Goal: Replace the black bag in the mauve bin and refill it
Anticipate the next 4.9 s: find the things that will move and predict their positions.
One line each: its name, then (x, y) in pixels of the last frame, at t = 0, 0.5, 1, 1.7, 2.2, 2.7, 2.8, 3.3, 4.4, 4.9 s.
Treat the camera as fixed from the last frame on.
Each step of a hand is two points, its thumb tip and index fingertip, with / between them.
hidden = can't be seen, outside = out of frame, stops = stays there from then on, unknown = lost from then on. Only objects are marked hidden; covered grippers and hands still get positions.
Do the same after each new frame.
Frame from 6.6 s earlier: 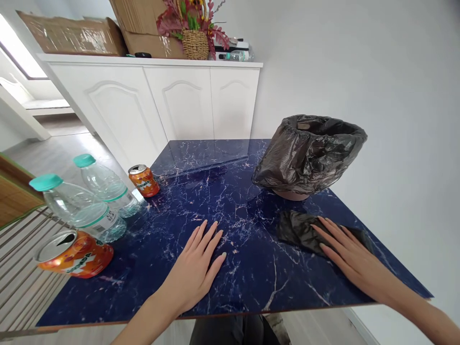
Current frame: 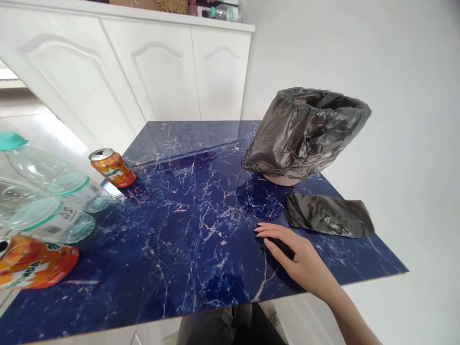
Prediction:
mauve waste bin: (289, 167) (289, 167) (289, 167) (289, 167) (289, 167) (289, 167) (289, 167) (289, 167) (282, 171) (237, 183)
black bin liner bag: (305, 132) (305, 132) (305, 132) (305, 132) (305, 132) (305, 132) (305, 132) (305, 132) (288, 148) (238, 163)
right hand: (267, 242)/(257, 238) (265, 246)/(256, 240) (264, 248)/(257, 242) (256, 246)/(253, 241) (207, 253)/(200, 256) (172, 250)/(159, 253) (165, 238)/(150, 236) (125, 196)/(136, 168) (281, 126)/(289, 117) (234, 155)/(240, 151)

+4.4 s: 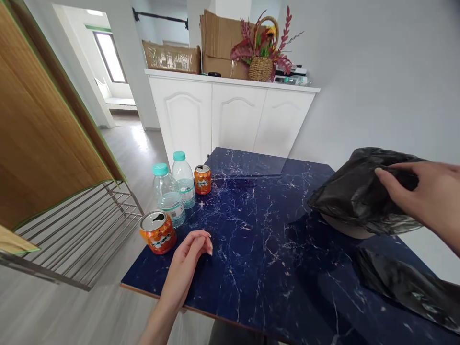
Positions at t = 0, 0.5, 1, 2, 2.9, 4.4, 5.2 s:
mauve waste bin: (357, 213) (314, 211) (309, 257) (299, 244) stops
black bin liner bag: (367, 192) (319, 193) (310, 232) (309, 221) stops
orange soda can: (159, 233) (159, 233) (159, 233) (155, 233) (327, 146) hidden hidden
left hand: (207, 235)/(210, 239) (210, 240)/(213, 240) (212, 239)/(213, 239) (174, 223)/(143, 208) (443, 161)/(419, 50) (235, 156)/(227, 147) (334, 99)/(305, 103)
right hand: (380, 173)/(383, 165) (350, 188)/(344, 185) (372, 246)/(364, 239) (345, 281)/(339, 259) (344, 285)/(331, 279) stops

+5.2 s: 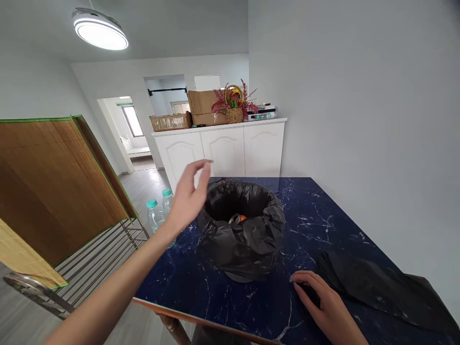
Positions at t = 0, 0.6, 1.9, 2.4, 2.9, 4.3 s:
clear bottle with teal cap: (157, 220) (163, 225) (231, 217) stops
clear bottle with teal cap: (168, 200) (168, 200) hidden hidden (196, 181) (241, 212)
left hand: (209, 169)/(212, 165) (164, 203)/(159, 200) unknown

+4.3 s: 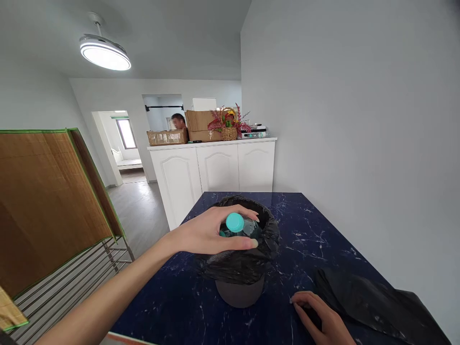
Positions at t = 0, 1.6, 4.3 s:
black bin liner bag: (241, 255) (242, 195) (169, 312)
clear bottle with teal cap: (243, 229) (240, 219) hidden
left hand: (255, 245)/(262, 220) (199, 168)/(195, 161) (116, 302)/(110, 296)
right hand: (294, 306)/(292, 307) (282, 153)/(289, 157) (230, 301)/(232, 327)

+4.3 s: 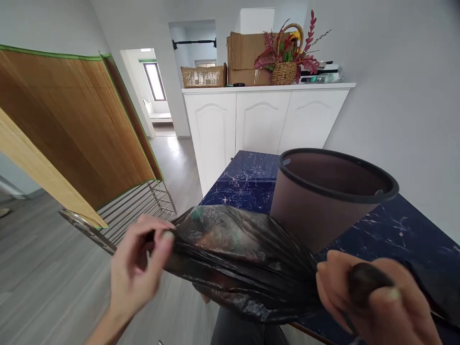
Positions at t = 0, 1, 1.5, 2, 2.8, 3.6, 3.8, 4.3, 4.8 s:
black bin liner bag: (241, 261) (232, 266) (242, 276) (230, 242) (242, 275) (243, 274) (243, 275) (245, 278) (238, 278)
left hand: (174, 234)/(168, 228) (193, 235)/(199, 220) (220, 248)/(239, 222) (258, 324)/(278, 275) (227, 247)/(238, 238) (214, 241)/(224, 253) (213, 240)/(223, 250) (232, 248)/(241, 251) (236, 225)/(235, 237)
right hand: (370, 283)/(359, 313) (265, 249)/(264, 261) (243, 204)/(240, 221) (221, 260)/(213, 257) (216, 238)/(225, 229) (238, 259)/(235, 264) (241, 253)/(236, 260) (253, 231)/(250, 243) (247, 241)/(242, 247)

